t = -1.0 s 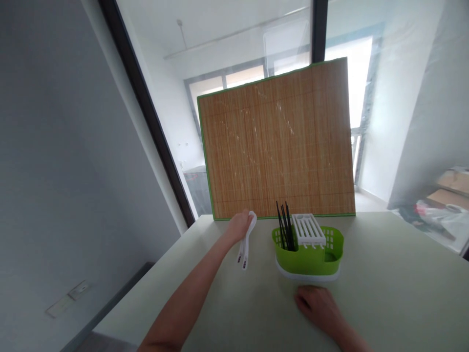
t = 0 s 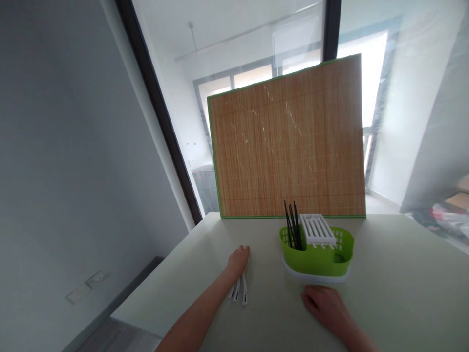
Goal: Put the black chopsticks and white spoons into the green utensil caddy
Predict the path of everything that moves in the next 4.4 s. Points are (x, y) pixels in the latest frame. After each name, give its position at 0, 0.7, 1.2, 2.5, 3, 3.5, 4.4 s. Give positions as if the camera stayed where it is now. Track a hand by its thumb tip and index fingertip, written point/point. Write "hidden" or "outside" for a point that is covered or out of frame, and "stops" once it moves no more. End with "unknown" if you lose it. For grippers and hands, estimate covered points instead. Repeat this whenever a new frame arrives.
bunch of white spoons: (240, 281) (245, 276) (240, 269) (240, 269) (240, 269) (240, 269) (227, 265)
bunch of black chopsticks: (293, 226) (293, 226) (294, 226) (220, 267) (213, 255) (192, 284) (195, 280)
left hand: (244, 254)/(248, 252) (252, 247)/(252, 242) (298, 217)/(299, 218) (233, 229)/(233, 238) (215, 252)/(215, 255) (211, 258)/(211, 252) (236, 271)/(233, 255)

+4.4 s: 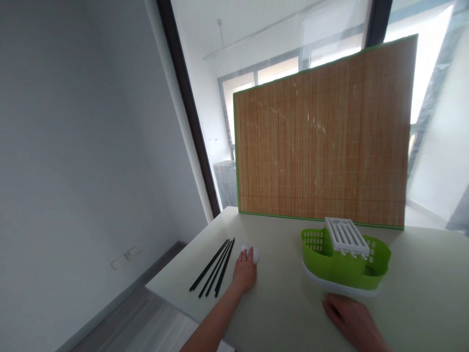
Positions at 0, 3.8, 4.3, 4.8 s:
bunch of white spoons: (250, 257) (235, 267) stops
bunch of black chopsticks: (215, 267) (216, 262) (213, 256) (210, 249)
left hand: (253, 265)/(251, 248) (215, 273)/(207, 266) unknown

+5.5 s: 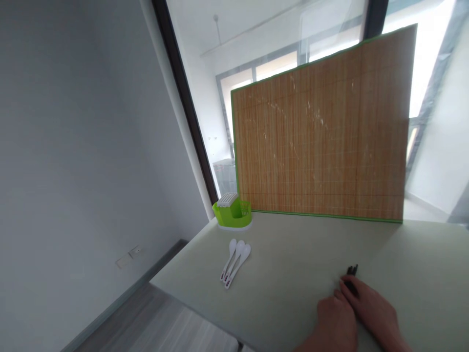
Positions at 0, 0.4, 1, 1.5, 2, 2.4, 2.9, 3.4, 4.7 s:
bunch of white spoons: (236, 262) (236, 262) (236, 262) (236, 262) (237, 254) (244, 251) (307, 278) (313, 282) (312, 295)
bunch of black chopsticks: (350, 277) (331, 275) (330, 293) (333, 314) stops
left hand: (342, 311)/(343, 299) (332, 316)/(329, 300) outside/(349, 322) (323, 314)/(313, 280) (233, 264)/(232, 255) (238, 263)/(240, 254) (299, 291)/(299, 274) (317, 307)/(309, 288) (237, 198)/(232, 194)
right hand: (342, 283)/(343, 277) (329, 290)/(326, 285) (328, 289)/(324, 280) (331, 286)/(325, 279) (330, 285)/(327, 282) (332, 284)/(329, 281) (327, 291)/(318, 274) (323, 298)/(309, 286) (335, 280)/(331, 277)

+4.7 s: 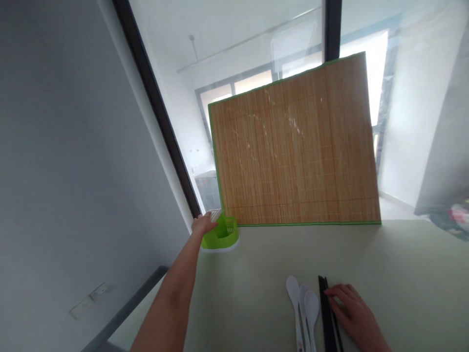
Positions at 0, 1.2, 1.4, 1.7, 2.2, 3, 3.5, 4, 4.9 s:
green utensil caddy: (219, 234) (313, 244) (315, 248) stops
pair of black chopsticks: hidden hidden hidden hidden hidden (350, 347) (375, 342) (349, 298) (352, 305)
left hand: (218, 217)/(213, 213) (327, 235)/(315, 220) (333, 239)/(317, 221) (323, 237)/(308, 218) (326, 323)/(321, 297) (296, 295)/(301, 288) (295, 295)/(302, 289) (343, 311)/(345, 296) (353, 311)/(353, 308)
right hand: (330, 299)/(325, 296) (332, 298)/(324, 297) (332, 298)/(324, 297) (333, 301)/(325, 299) (333, 306)/(331, 303) (342, 314)/(344, 313) (345, 298)/(348, 302) (343, 285)/(345, 293) (348, 293)/(346, 297)

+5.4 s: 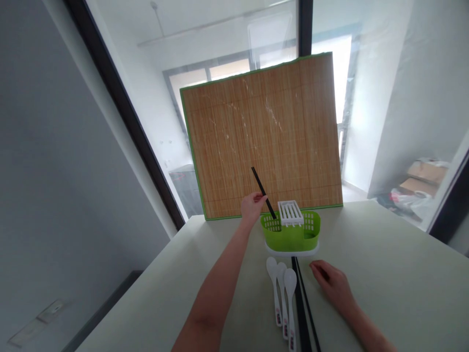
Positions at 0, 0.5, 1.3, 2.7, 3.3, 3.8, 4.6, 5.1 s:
pair of black chopsticks: (264, 194) (277, 212) stops
pair of black chopsticks: (307, 304) (307, 304) (307, 304) (321, 269) (326, 280) (325, 292) (271, 206) (267, 206)
left hand: (267, 198)/(264, 197) (277, 217)/(274, 216) (278, 217)/(272, 221) (253, 262)/(257, 257) (310, 275)/(312, 266) (332, 284)/(333, 279) (270, 200)/(270, 196) (266, 194)/(264, 193)
right hand: (314, 270)/(312, 271) (312, 271)/(310, 275) (311, 274)/(309, 277) (334, 276)/(328, 274) (323, 274)/(322, 275) (323, 288)/(319, 293) (328, 268)/(324, 263) (323, 271)/(320, 269)

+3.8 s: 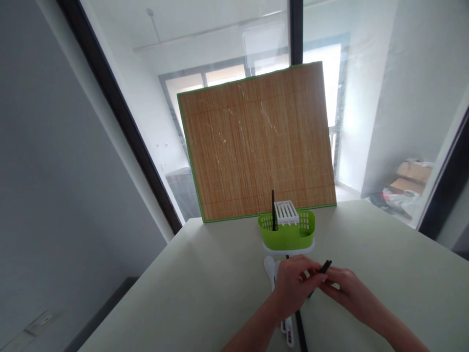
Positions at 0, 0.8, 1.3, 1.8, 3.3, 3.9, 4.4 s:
pair of black chopsticks: (317, 281) (268, 204) (264, 206) (268, 211) stops
pair of black chopsticks: (300, 323) (300, 323) (300, 323) (300, 323) (300, 323) (300, 323) (291, 285)
left hand: (326, 275)/(327, 271) (267, 199)/(266, 195) (263, 194)/(261, 193) (269, 202)/(266, 202) (270, 205)/(267, 205) (247, 225)/(249, 222) (239, 253)/(241, 248)
right hand: (317, 281)/(314, 286) (323, 263)/(319, 258) (318, 266)/(315, 264) (315, 268)/(312, 268) (314, 271)/(311, 271) (308, 291)/(305, 281) (318, 296)/(312, 290)

